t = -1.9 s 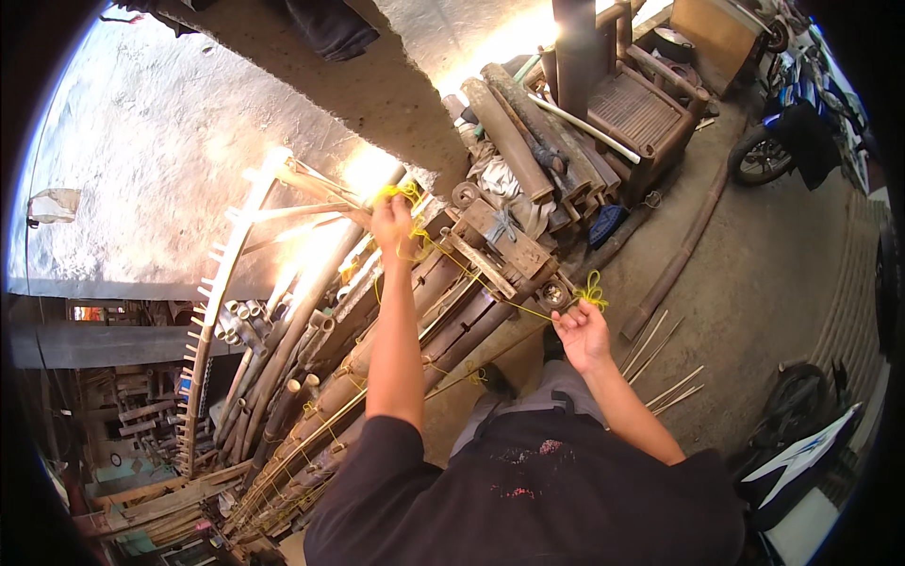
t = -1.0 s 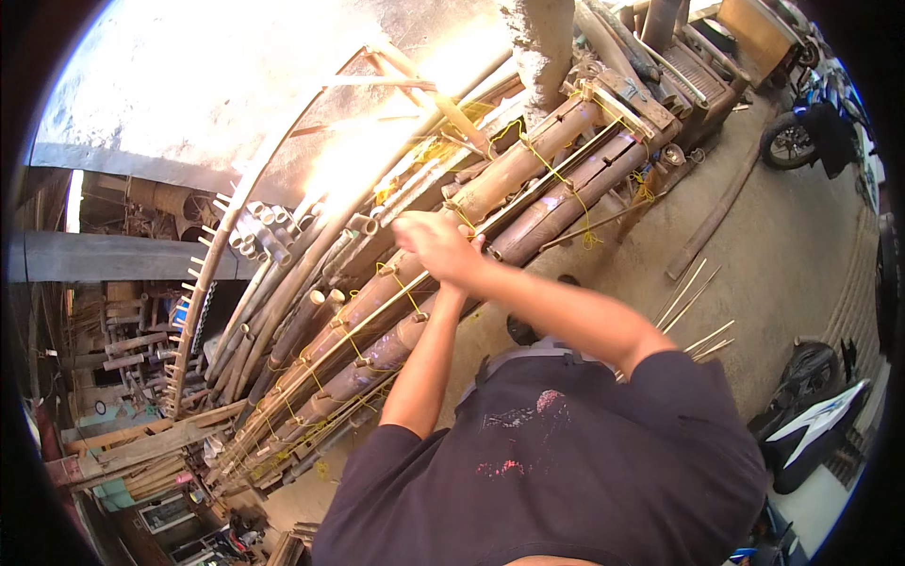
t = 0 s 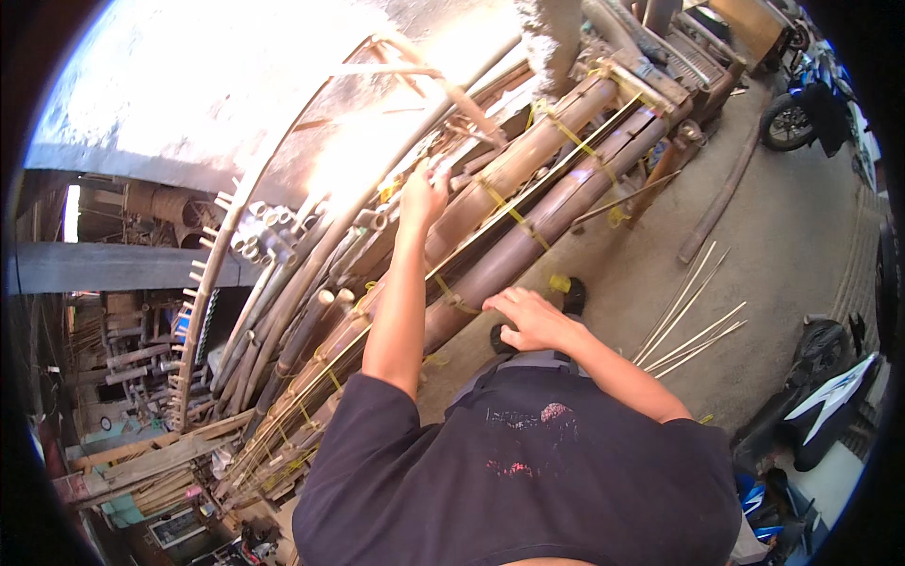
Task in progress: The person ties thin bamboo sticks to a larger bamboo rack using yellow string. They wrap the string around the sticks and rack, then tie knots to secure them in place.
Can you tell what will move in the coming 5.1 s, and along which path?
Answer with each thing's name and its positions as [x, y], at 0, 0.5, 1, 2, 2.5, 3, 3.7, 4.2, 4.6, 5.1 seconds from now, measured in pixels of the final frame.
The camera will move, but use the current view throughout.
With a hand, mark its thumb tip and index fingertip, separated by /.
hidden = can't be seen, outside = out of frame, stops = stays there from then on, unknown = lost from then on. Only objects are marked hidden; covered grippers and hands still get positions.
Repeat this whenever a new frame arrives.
yellow string: [447, 290] [309, 308] [376, 338] [437, 293] [435, 279] stops
yellow string: hidden hidden hidden [325, 386] [325, 386] [325, 386] [334, 382] [300, 370] [329, 387] [331, 380]
left hand: [432, 172]/[428, 172] [429, 267]/[428, 257] [407, 253]/[418, 253] [300, 247]/[313, 247] [390, 319]/[386, 311] [376, 318]/[379, 314] [322, 323]/[320, 315] [342, 355]/[345, 345] [312, 352]/[322, 350] [290, 343]/[296, 337]
right hand: [505, 328]/[487, 304] [373, 270]/[393, 264] [447, 342]/[471, 352] [544, 269]/[517, 272] [404, 339]/[400, 349] [370, 380]/[387, 381] [367, 427]/[368, 425] [305, 346]/[325, 341] [342, 417]/[358, 417] [384, 414]/[371, 417]

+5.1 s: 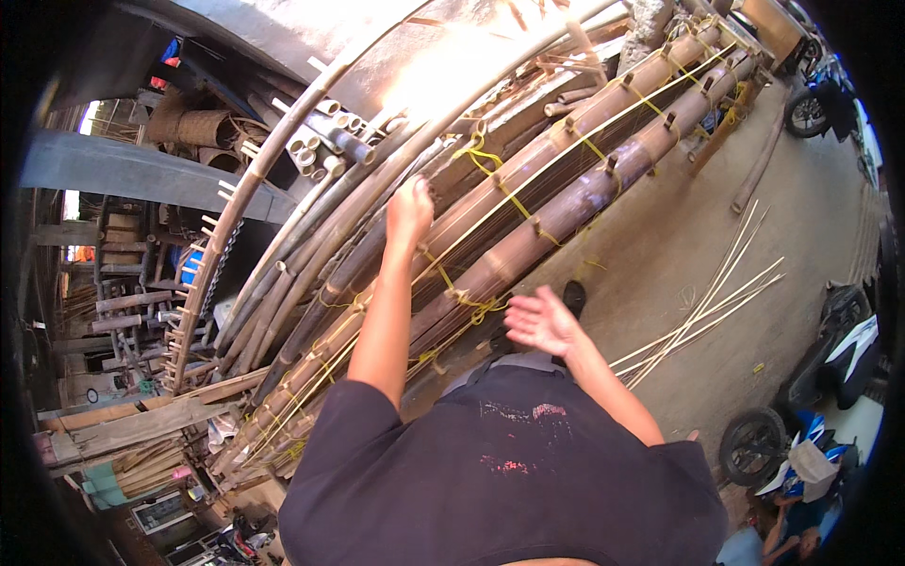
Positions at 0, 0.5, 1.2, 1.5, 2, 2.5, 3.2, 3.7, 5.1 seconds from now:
yellow string: [443, 273] [366, 296] [434, 274] [374, 336] stops
yellow string: hidden [378, 336] [379, 340] [379, 342] [329, 379] [371, 345] [330, 387] [278, 402] [362, 349]
yellow string: hidden hidden hidden hidden hidden hidden [288, 417] [288, 417] [257, 425]
left hand: [424, 181]/[425, 182] [434, 262]/[429, 249] [393, 206]/[397, 206] [356, 253]/[358, 246] [376, 310]/[378, 302] [354, 308]/[362, 306] [335, 369]/[333, 363] [329, 363]/[333, 353] [310, 387]/[306, 374]
right hand: [542, 287]/[514, 301] [385, 256]/[399, 247] [460, 350]/[478, 352] [424, 388]/[417, 377] [328, 302]/[346, 283] [398, 395]/[416, 396] [374, 393]/[365, 397] [279, 364]/[297, 368] [259, 394]/[279, 384]

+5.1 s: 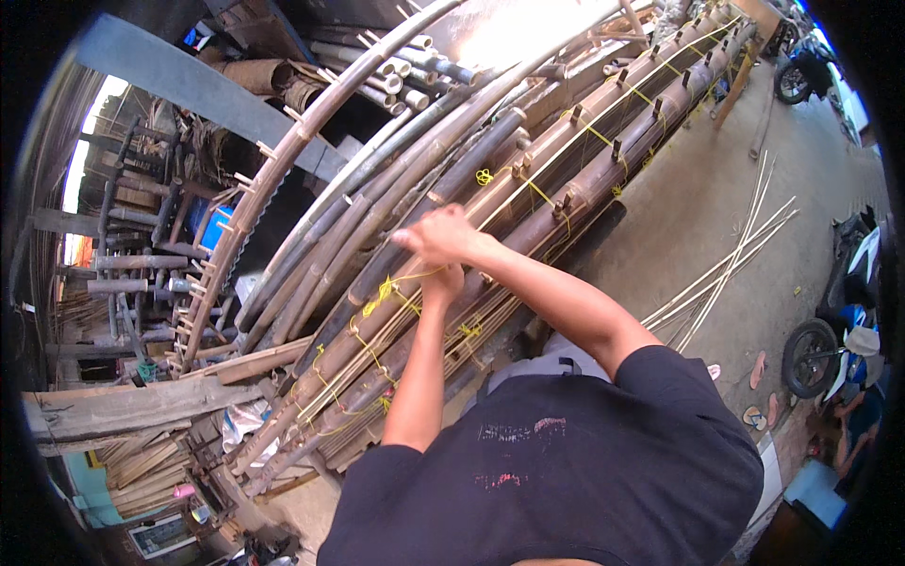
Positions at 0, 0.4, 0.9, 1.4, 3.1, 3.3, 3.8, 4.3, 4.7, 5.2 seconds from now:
yellow string: [389, 289] [476, 263] [470, 260] [559, 221] [544, 192] [546, 185] [540, 191] [540, 189] [537, 191] [543, 206]
left hand: [461, 249]/[453, 235] [453, 248]/[454, 253] [428, 211]/[417, 216] [512, 194]/[507, 189] [479, 153]/[475, 157] [478, 152]/[474, 156] [478, 152]/[475, 157] [473, 152]/[471, 157] [470, 151]/[469, 156] [454, 159]/[453, 165]
right hand: [398, 241]/[420, 240] [485, 331]/[503, 329] [499, 305]/[500, 300] [539, 263]/[545, 279] [561, 243]/[577, 256] [558, 241]/[580, 253] [557, 242]/[575, 254] [559, 242]/[579, 252] [561, 233]/[577, 250] [608, 234]/[599, 252]

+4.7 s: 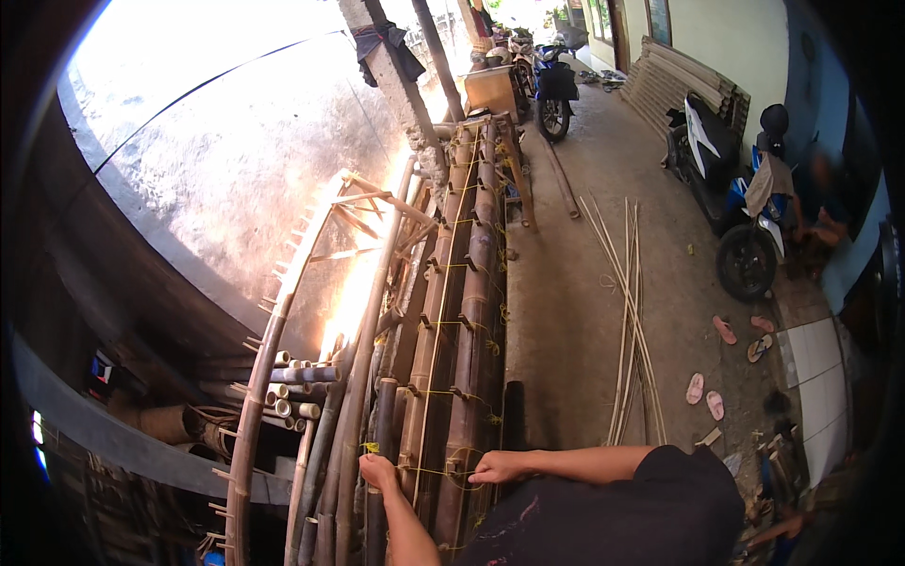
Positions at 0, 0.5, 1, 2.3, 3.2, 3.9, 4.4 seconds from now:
yellow string: [427, 471] [442, 472] [417, 546] stops
yellow string: hidden hidden [415, 538] outside [436, 565] [440, 531] [440, 531]
left hand: [368, 455]/[371, 457] [362, 468]/[365, 471] [352, 546]/[348, 545] outside outside outside outside
right hand: [470, 479]/[492, 476] [509, 436]/[515, 451] [507, 452]/[512, 439] outside outside outside outside

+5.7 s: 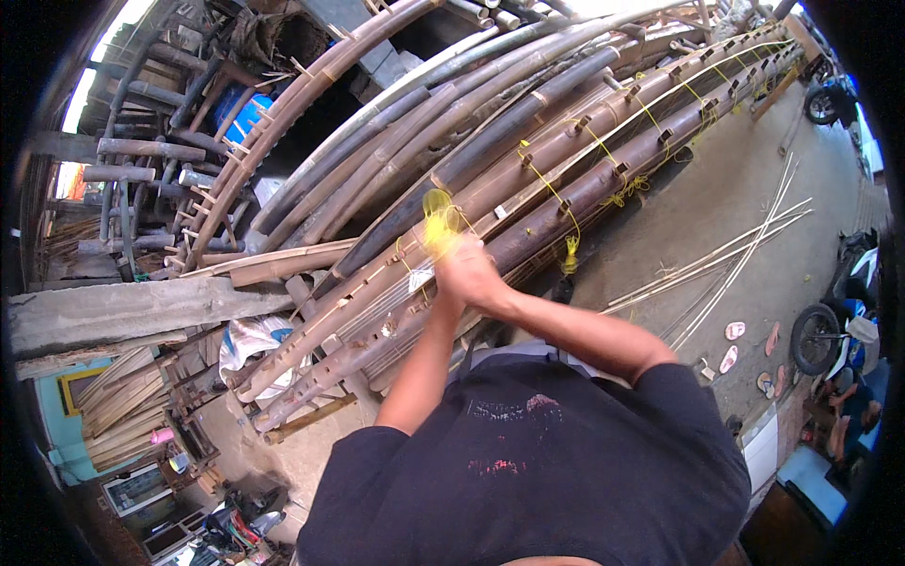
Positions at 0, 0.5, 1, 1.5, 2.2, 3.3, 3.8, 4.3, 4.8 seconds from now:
yellow string: [443, 224] [421, 289] [470, 242] [549, 184] stops
yellow string: [406, 262] [406, 262] [410, 262] [414, 262] [431, 306] [491, 294] [498, 307] stops
left hand: [476, 248]/[470, 234] [475, 246]/[474, 244] [439, 167]/[433, 170] [428, 285]/[427, 282] [423, 273]/[428, 277] [484, 302]/[479, 293] [492, 299]/[493, 298] stops
right hand: [449, 250]/[441, 253] [457, 266]/[477, 270] [501, 288]/[500, 296] [432, 270]/[426, 281] [428, 346]/[447, 345] [494, 297]/[482, 288] [495, 304]/[499, 299] [501, 306]/[499, 305] [504, 308]/[505, 296]

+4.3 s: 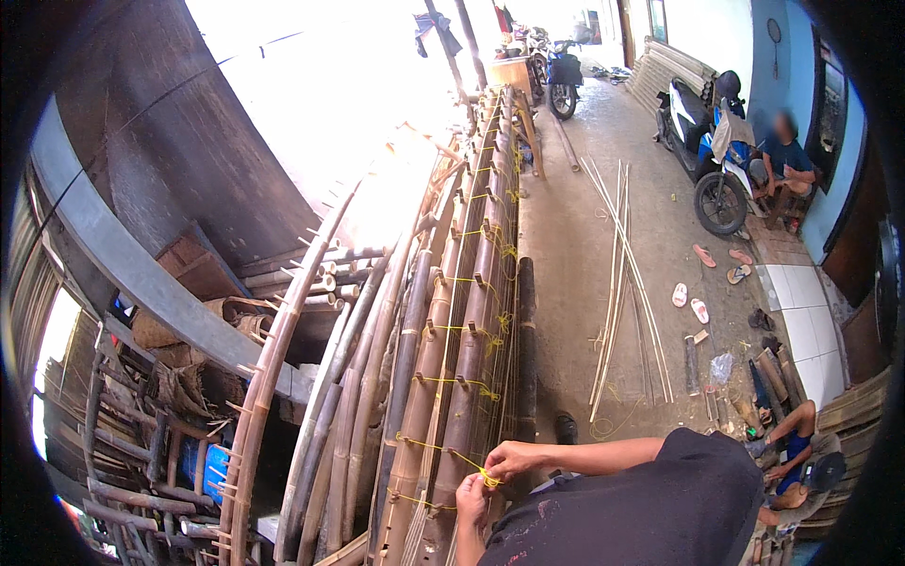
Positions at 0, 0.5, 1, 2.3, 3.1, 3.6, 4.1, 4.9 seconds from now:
yellow string: [485, 477] [484, 474] [481, 469] [467, 461] [489, 452] [470, 478] [484, 480] [467, 471]
left hand: [479, 475]/[484, 475] [479, 474]/[484, 471] [476, 471]/[482, 468] [476, 478]/[481, 477] [483, 470]/[484, 469] [455, 468]/[452, 464] [451, 464]/[448, 460] [476, 473]/[478, 470]
right hand: [487, 474]/[489, 476] [488, 472]/[484, 466] [488, 470]/[484, 464] [475, 452]/[479, 448] [498, 437]/[503, 439] [482, 486]/[487, 484] [498, 489]/[510, 496] [477, 465]/[475, 459]

